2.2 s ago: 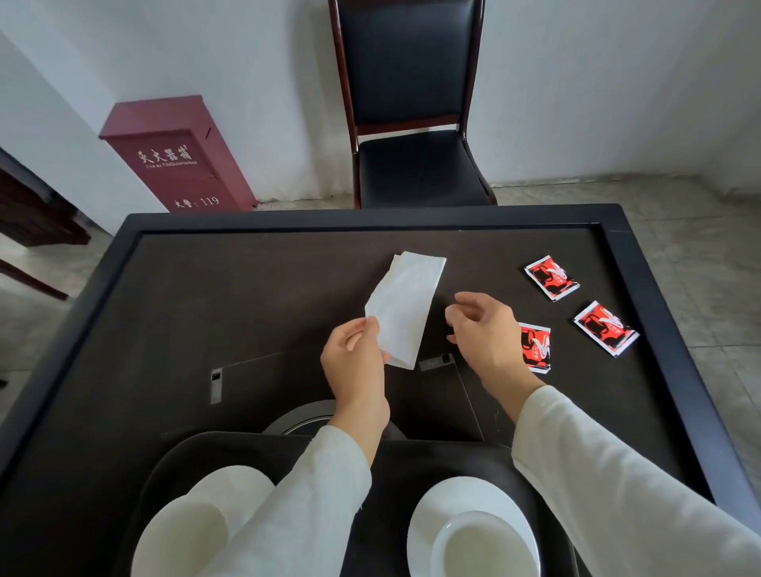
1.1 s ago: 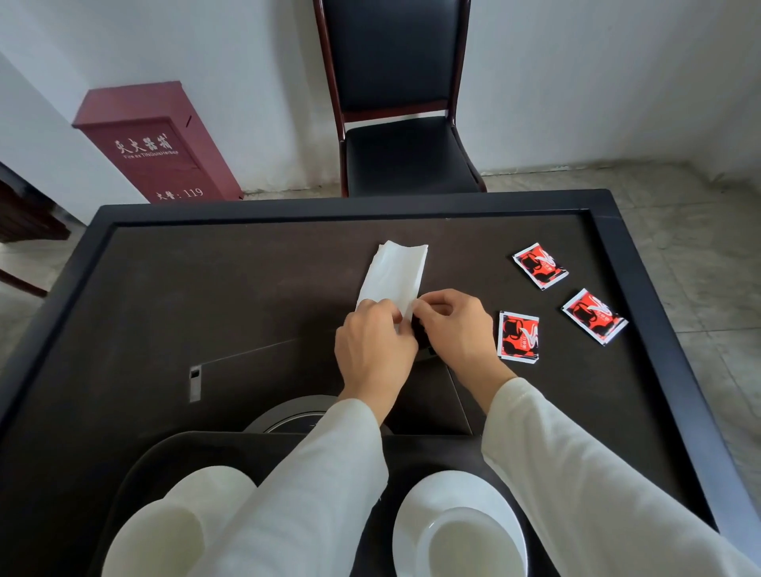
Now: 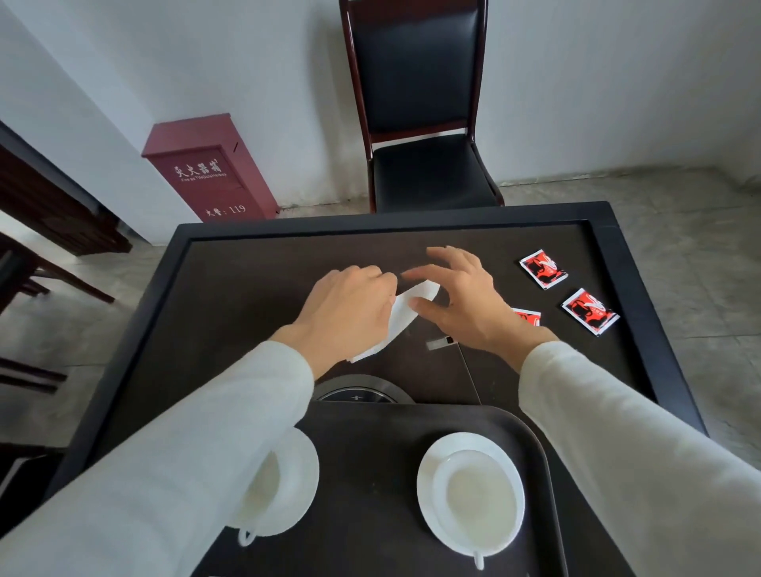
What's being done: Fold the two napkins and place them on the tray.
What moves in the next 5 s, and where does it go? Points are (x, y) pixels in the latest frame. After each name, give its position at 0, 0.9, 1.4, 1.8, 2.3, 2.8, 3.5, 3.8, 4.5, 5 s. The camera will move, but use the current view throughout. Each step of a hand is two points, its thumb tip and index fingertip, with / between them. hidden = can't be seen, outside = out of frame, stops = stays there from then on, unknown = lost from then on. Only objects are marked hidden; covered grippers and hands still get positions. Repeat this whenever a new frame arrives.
white paper napkin: (400, 314) (256, 354) outside hidden hidden outside outside outside outside outside
left hand: (392, 288)/(388, 290) (168, 317)/(178, 337) outside unknown
right hand: (415, 299)/(406, 276) (300, 369)/(303, 320) outside unknown

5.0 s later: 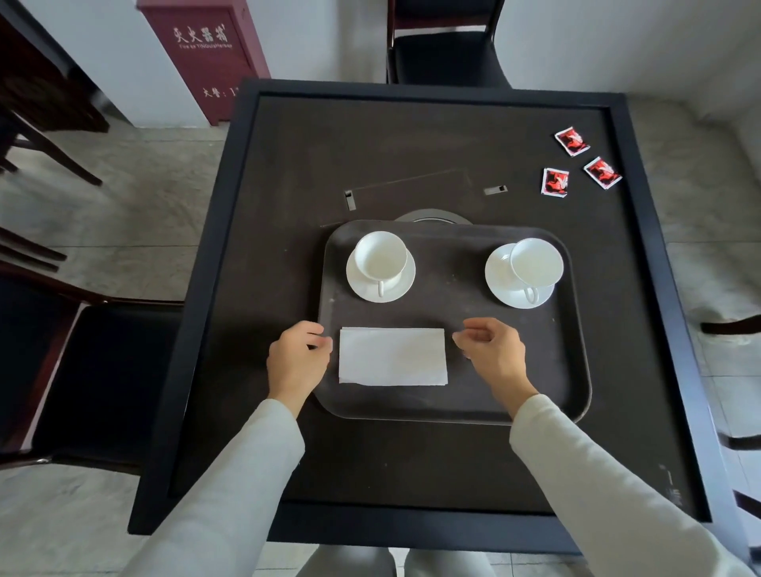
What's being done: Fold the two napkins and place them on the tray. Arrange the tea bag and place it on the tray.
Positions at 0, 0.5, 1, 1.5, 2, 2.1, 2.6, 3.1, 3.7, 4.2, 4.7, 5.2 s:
red and black tea bag: (555, 182) (555, 182) (555, 182) (555, 182) (556, 183) (558, 182) (565, 168) (558, 167) (554, 171) (559, 158) hidden hidden
red and black tea bag: (602, 173) (602, 173) (602, 173) (602, 173) (602, 173) (602, 173) (602, 173) (600, 173) (585, 163) (563, 174) (547, 167) (536, 163)
left hand: (327, 337)/(320, 328) (384, 194)/(389, 196) (551, 163)/(546, 156) (548, 178)/(542, 172) (546, 188)/(540, 182) (548, 186)/(540, 179) (557, 165)/(551, 162) (560, 168)/(552, 159) (553, 170)/(545, 161) (568, 161)/(561, 158) (557, 167)/(556, 155) (544, 163)/(543, 152)
right hand: (456, 334)/(463, 324) (543, 245)/(541, 234) (622, 189)/(621, 178) (580, 195)/(582, 185) (549, 185)/(558, 169) (557, 177)/(561, 169) (566, 175)/(561, 177) (596, 164)/(595, 160) (601, 153)/(597, 153) (576, 162)/(589, 140) (588, 129)/(588, 127) (571, 145)/(588, 137)

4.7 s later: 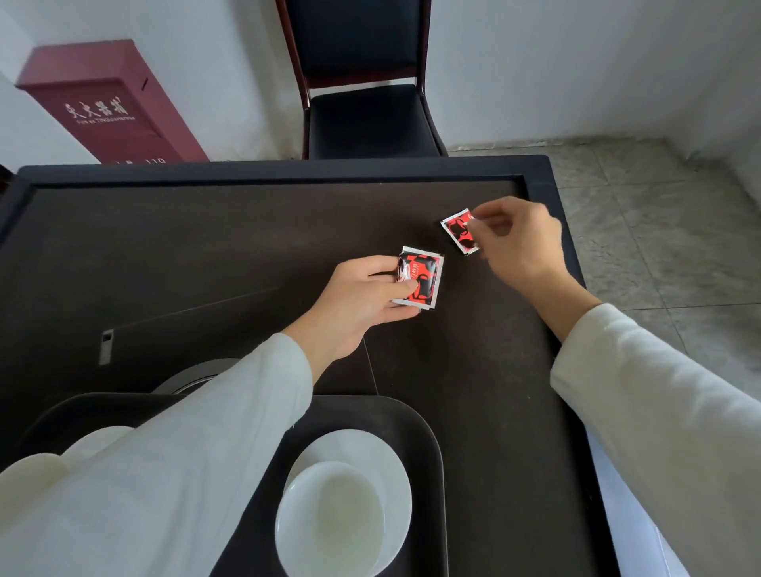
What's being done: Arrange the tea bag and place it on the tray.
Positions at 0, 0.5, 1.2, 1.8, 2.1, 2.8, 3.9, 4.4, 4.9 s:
red and black tea bag: (417, 278) (403, 271) hidden hidden hidden hidden hidden hidden hidden
red and black tea bag: (464, 231) (465, 230) (402, 294) (390, 371) (353, 544) hidden outside outside outside
left hand: (417, 287)/(416, 266) (401, 279)/(399, 261) (393, 282)/(400, 274) (379, 369)/(397, 349) (297, 516)/(357, 493) unknown
right hand: (471, 219)/(475, 214) (462, 238)/(489, 222) (401, 278)/(422, 267) (364, 435)/(400, 362) outside/(365, 548) unknown

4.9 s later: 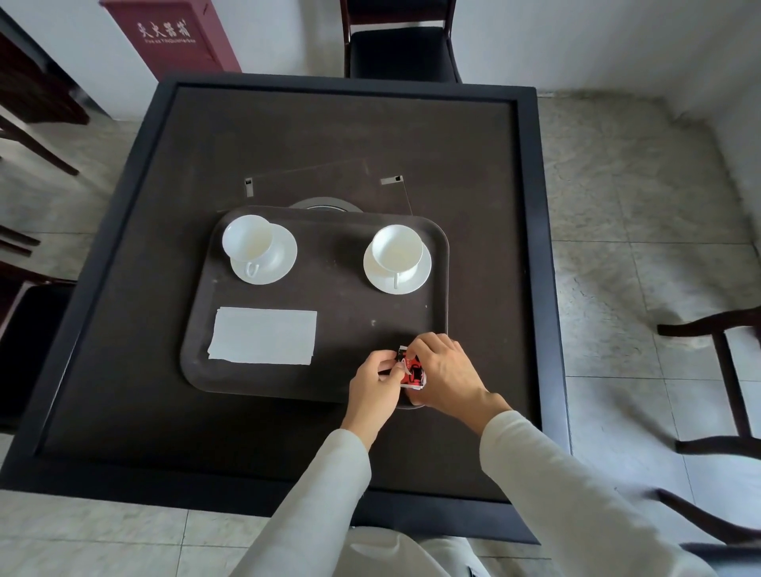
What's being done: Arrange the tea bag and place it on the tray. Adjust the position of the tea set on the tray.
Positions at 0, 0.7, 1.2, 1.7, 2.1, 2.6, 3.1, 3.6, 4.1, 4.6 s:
left hand: (400, 362)/(397, 350) (291, 306)/(296, 296) (229, 262)/(235, 259) (224, 243)/(237, 247) (221, 228)/(218, 218) (219, 229)/(220, 217) (230, 242)/(231, 229) (230, 244)/(232, 228) (204, 226)/(202, 211) (341, 193)/(353, 192)
right hand: (406, 393)/(410, 357) (322, 285)/(324, 267) (261, 212)/(253, 201) (265, 217)/(255, 212) (272, 235)/(264, 242) (251, 260)/(278, 235) (241, 266)/(270, 232) (238, 265)/(264, 232) (267, 260)/(299, 244) (356, 280)/(387, 259)

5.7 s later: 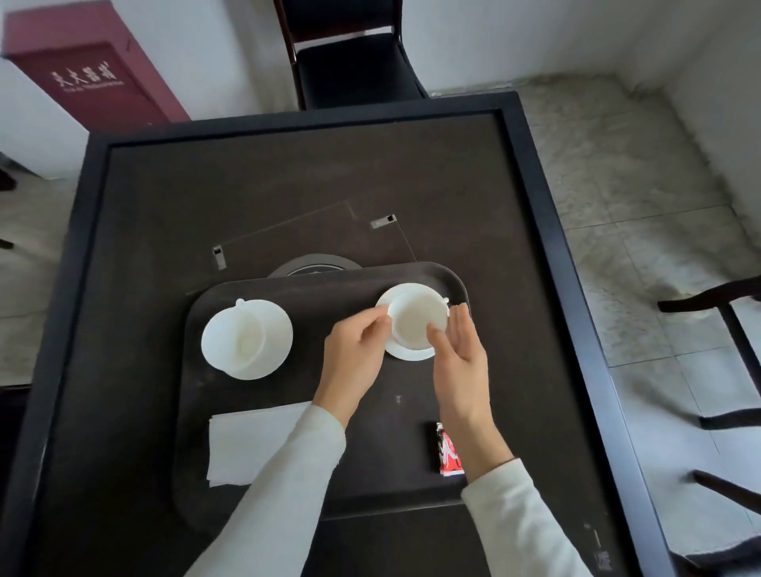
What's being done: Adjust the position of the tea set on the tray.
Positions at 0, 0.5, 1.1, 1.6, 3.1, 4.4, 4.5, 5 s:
left hand: (385, 318)/(394, 306) (390, 339)/(393, 325) (389, 344)/(389, 327) (353, 385)/(350, 365) (249, 464)/(247, 416) (226, 426)/(228, 417) (225, 424)/(228, 420) (233, 431)/(241, 408)
right hand: (430, 328)/(439, 299) (431, 299)/(446, 273) (440, 298)/(456, 277) (445, 367)/(459, 344) (265, 462)/(284, 409) (314, 408)/(317, 399) (314, 406)/(317, 403) (291, 422)/(292, 392)

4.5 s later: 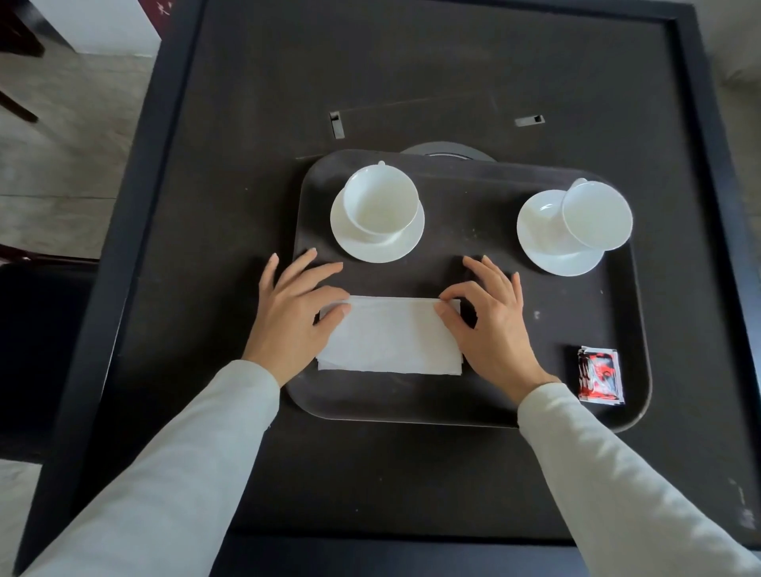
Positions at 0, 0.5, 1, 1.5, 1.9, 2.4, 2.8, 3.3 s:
left hand: (340, 307)/(342, 303) (358, 312)/(367, 289) (381, 341)/(358, 283) (396, 330)/(370, 271) (572, 367)/(555, 334) (603, 368)/(580, 339) (602, 372)/(580, 344) (605, 379)/(586, 349)
right hand: (444, 304)/(446, 302) (425, 314)/(429, 281) (400, 337)/(431, 280) (454, 349)/(483, 285) (584, 394)/(589, 334) (602, 407)/(607, 364) (598, 406)/(606, 365) (605, 409)/(607, 366)

